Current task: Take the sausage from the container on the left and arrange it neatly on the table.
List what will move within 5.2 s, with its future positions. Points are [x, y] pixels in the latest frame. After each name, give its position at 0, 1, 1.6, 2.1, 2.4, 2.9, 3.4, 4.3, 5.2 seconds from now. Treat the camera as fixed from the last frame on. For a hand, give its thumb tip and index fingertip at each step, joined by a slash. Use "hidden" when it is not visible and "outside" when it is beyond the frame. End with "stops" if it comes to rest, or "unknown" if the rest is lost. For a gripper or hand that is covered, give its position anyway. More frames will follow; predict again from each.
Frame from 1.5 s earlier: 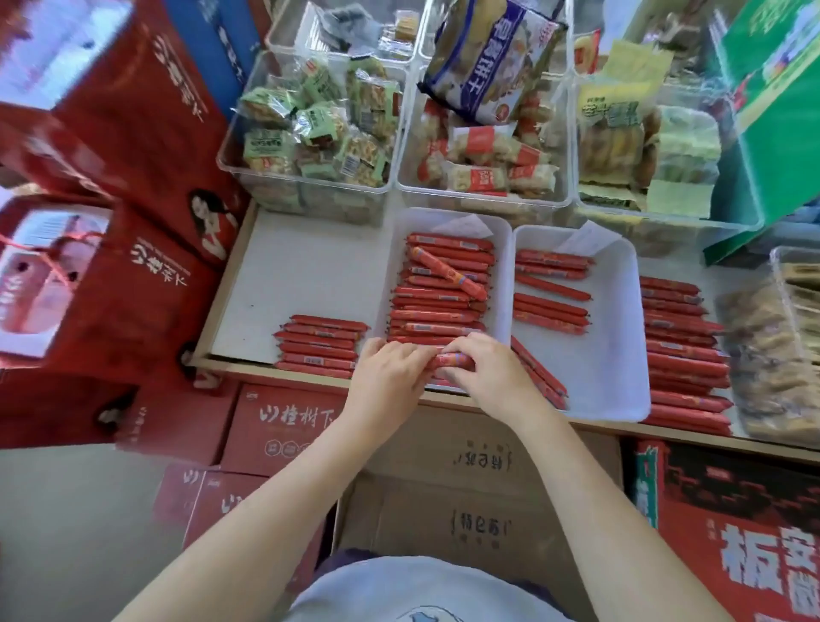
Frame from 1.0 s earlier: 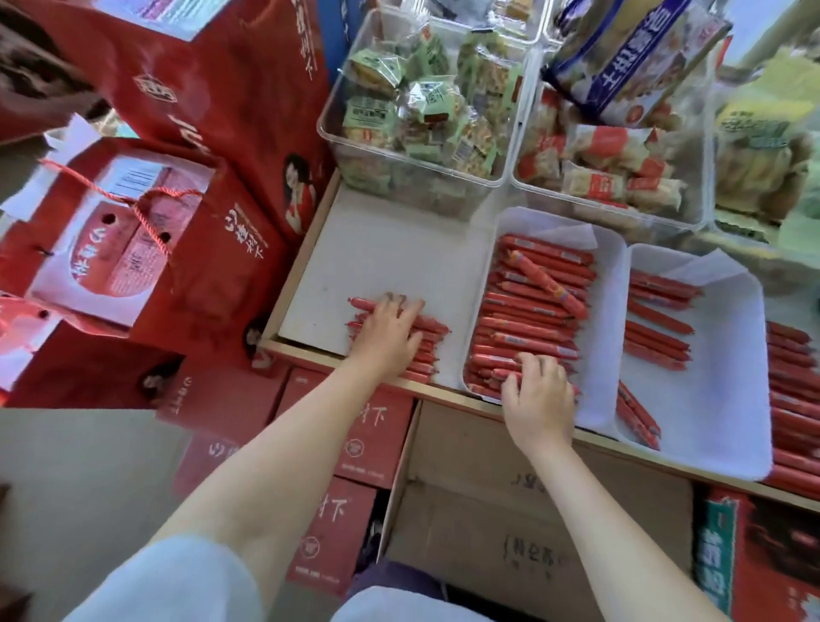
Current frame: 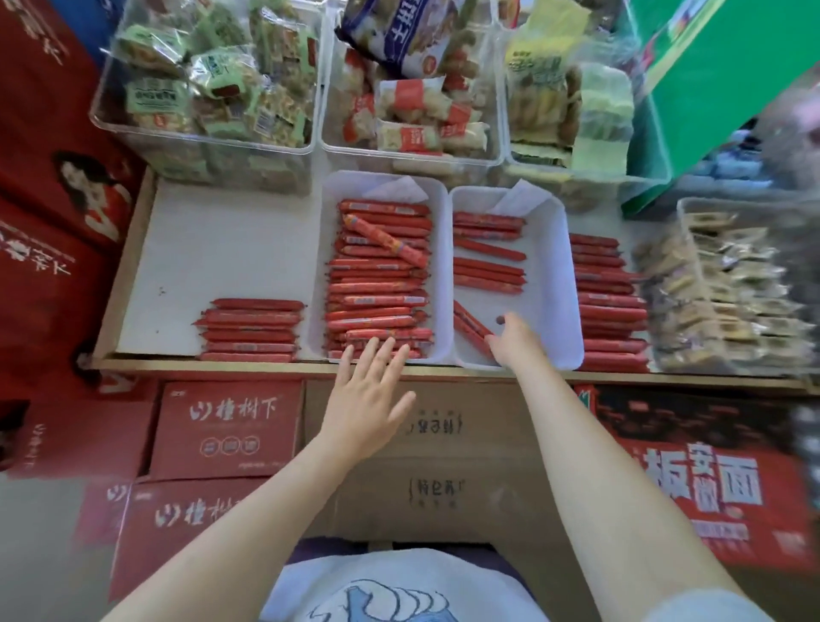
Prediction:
red sausage stick: [477, 324] [288, 308] [252, 296] [255, 290] [255, 290] [255, 290] hidden hidden hidden
red sausage stick: [471, 337] [471, 337] [471, 337] [471, 337] [471, 335] [380, 288] [250, 276] [256, 244] [256, 244]
red sausage stick: [488, 285] [488, 285] [488, 285] [488, 285] [488, 285] [488, 285] [488, 285] [485, 284] [360, 340]
left hand: [413, 388]/[404, 345] [290, 308]/[291, 308] [270, 303]/[263, 284] [407, 374]/[403, 350] [406, 377]/[404, 349] [392, 302]/[397, 298] [247, 275]/[254, 250] [415, 351]/[400, 321] [350, 345]/[344, 331]
right hand: [492, 335]/[499, 324] [332, 317]/[336, 308] [349, 332]/[358, 319] [513, 325]/[506, 319] [481, 348]/[486, 346] [403, 310]/[405, 305] [374, 322]/[372, 305] [496, 294]/[497, 277] [362, 336]/[360, 325]

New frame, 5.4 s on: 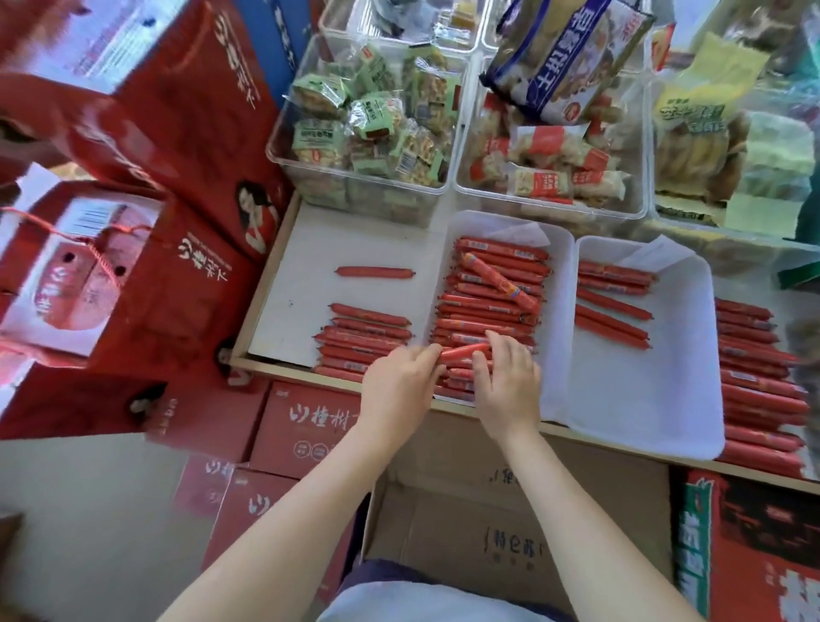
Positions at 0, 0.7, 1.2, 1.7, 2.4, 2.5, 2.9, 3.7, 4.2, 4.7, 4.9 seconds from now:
red sausage stick: [455, 353] [376, 311] [381, 307] [381, 307] [381, 307] hidden hidden hidden hidden hidden hidden
red sausage stick: [611, 335] [611, 335] [611, 335] [610, 326] [381, 333] [369, 314] [377, 303] stops
red sausage stick: [612, 323] [612, 323] [612, 323] [612, 323] [612, 323] [612, 323] [612, 323] [612, 323] [602, 316] [657, 379] [637, 403]
left hand: [438, 366]/[433, 352] [389, 318]/[384, 296] [525, 405]/[501, 371] [531, 406]/[512, 357] [369, 343]/[373, 326] [358, 320]/[364, 305] [386, 313]/[384, 293] [561, 419]/[545, 381] [599, 424]/[573, 371] [594, 419]/[576, 368] [641, 424]/[620, 381]
right hand: [480, 350]/[488, 337] [471, 360]/[489, 346] [617, 329]/[620, 329] [620, 348]/[626, 348] [470, 370]/[487, 347] [467, 372]/[485, 348] [473, 374]/[489, 358] [612, 355]/[607, 344] [649, 346]/[643, 325] [704, 362]/[700, 363] [686, 390]/[668, 387]

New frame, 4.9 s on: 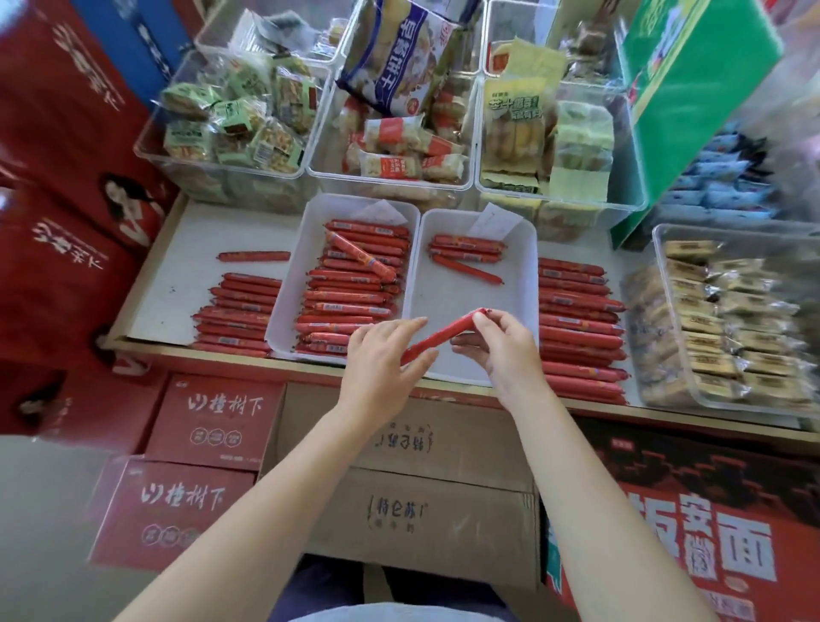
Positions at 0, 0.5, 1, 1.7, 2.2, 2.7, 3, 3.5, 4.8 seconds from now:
red sausage stick: [443, 335] [228, 306] [249, 296] hidden hidden hidden hidden hidden hidden
red sausage stick: [468, 269] [468, 269] [468, 269] [462, 268] [460, 284] [349, 326] [249, 302] [235, 305] hidden
red sausage stick: [465, 255] [465, 255] [465, 255] [465, 255] [465, 255] [465, 255] [465, 255] [465, 255] [453, 279]
red sausage stick: [466, 245] [466, 245] [466, 245] [466, 245] [466, 245] [466, 245] [466, 245] [466, 245] [453, 261]
left hand: [431, 346]/[421, 314] [225, 320]/[223, 306] [251, 303]/[255, 292] [422, 361]/[413, 327] [422, 355]/[413, 315] [352, 334]/[352, 308] [240, 310]/[243, 289] [250, 309]/[250, 290] [410, 356]/[411, 319]
right hand: [478, 318]/[467, 318] [311, 318]/[315, 307] [305, 330]/[324, 317] [485, 294]/[490, 280] [480, 303]/[484, 301] [371, 328]/[366, 319] [327, 317]/[333, 307] [325, 322]/[334, 307] [466, 283]/[463, 271]

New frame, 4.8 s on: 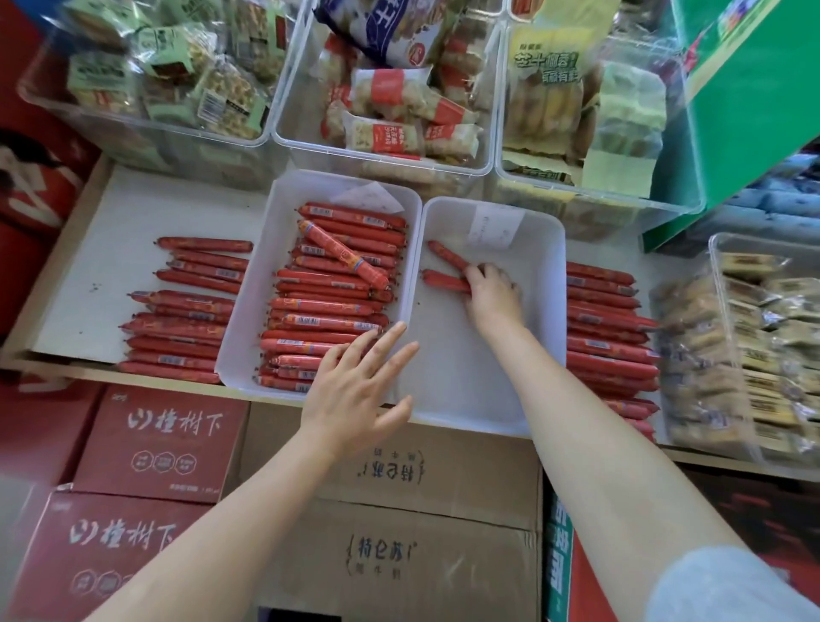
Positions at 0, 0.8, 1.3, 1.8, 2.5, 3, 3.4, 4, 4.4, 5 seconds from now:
red sausage stick: [459, 285] [261, 354] [158, 306] hidden hidden hidden hidden hidden hidden hidden
red sausage stick: [459, 262] [410, 376] [410, 376] [422, 361] [436, 344] [406, 353] [237, 338] [164, 319] hidden hidden
left hand: [408, 394]/[410, 343] [275, 356]/[297, 358] [181, 310]/[194, 290] [289, 380]/[296, 332] [399, 445]/[404, 384] [352, 366]/[334, 316] [223, 355]/[225, 331] [197, 338]/[193, 295] [306, 391]/[311, 339] [358, 428]/[353, 370]
right hand: [474, 290]/[470, 274] [297, 364]/[287, 368] [317, 353]/[330, 349] [392, 342]/[384, 332] [450, 376]/[454, 383] [466, 341]/[456, 367] [312, 311]/[292, 360] [311, 362]/[315, 385] [382, 332]/[372, 347] [453, 324]/[462, 323]

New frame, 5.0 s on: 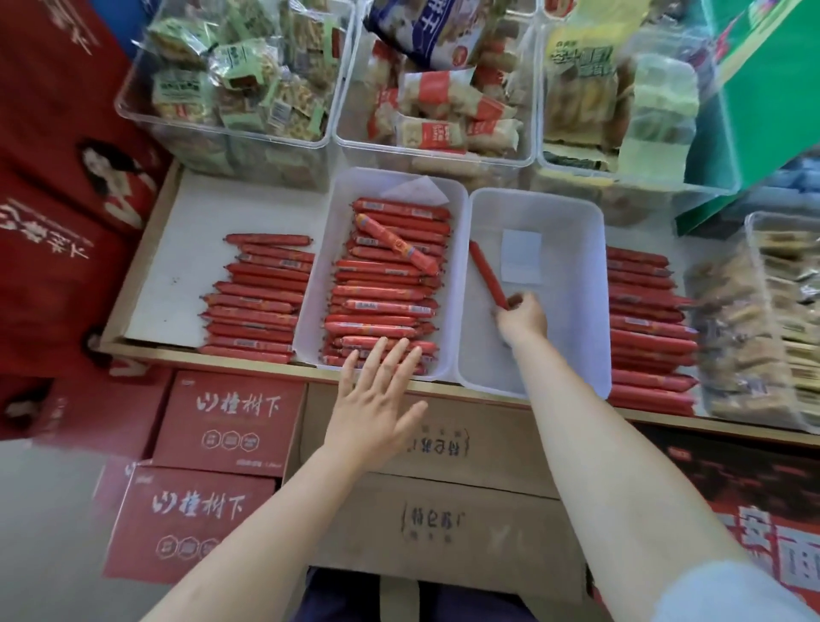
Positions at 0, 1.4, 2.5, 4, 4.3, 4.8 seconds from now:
red sausage stick: [489, 276] [252, 288] hidden hidden hidden hidden
red sausage stick: hidden hidden hidden [326, 289] [269, 296] [248, 301]
left hand: [421, 397]/[413, 347] [259, 294]/[274, 274] [301, 311]/[313, 303] [287, 318]/[302, 310] [252, 290]/[271, 289] [275, 332]/[271, 291]
right hand: [498, 307]/[505, 305] [371, 338]/[381, 325] [358, 284]/[334, 313] [344, 292]/[347, 287] [315, 297]/[318, 299] [378, 316]/[384, 298]

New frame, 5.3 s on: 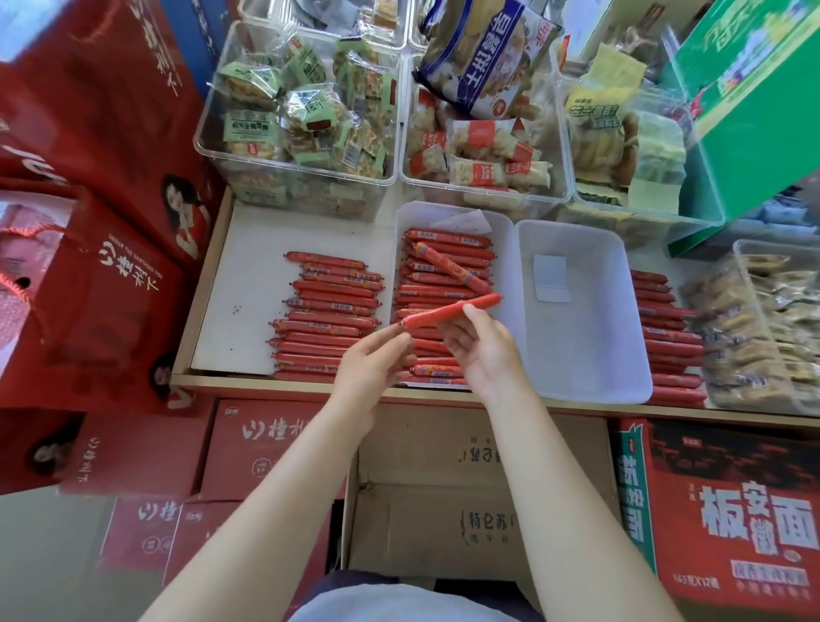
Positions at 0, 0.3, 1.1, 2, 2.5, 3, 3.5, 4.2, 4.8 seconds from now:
red sausage stick: [450, 310] [404, 308] [323, 326] hidden hidden hidden hidden hidden hidden
red sausage stick: hidden hidden [439, 322] [339, 299] [321, 327] hidden hidden hidden hidden
red sausage stick: hidden hidden hidden hidden [438, 335] [437, 318] [402, 299] [330, 312] hidden
red sausage stick: hidden hidden hidden hidden hidden hidden hidden [434, 342] [403, 294]
left hand: [405, 338]/[408, 329] [397, 310]/[404, 301] [346, 346]/[330, 309] [332, 285]/[338, 282] [356, 341]/[350, 303] [357, 344]/[355, 310] [401, 298]/[408, 288] [353, 321]/[343, 292] [397, 297]/[404, 291]
right hand: [464, 308]/[456, 307] [434, 313]/[429, 312] [441, 324]/[444, 310] [443, 329]/[440, 311] [431, 350]/[435, 334] [440, 328]/[442, 321] [422, 298]/[410, 303] [431, 344]/[433, 330] [413, 295]/[402, 295]

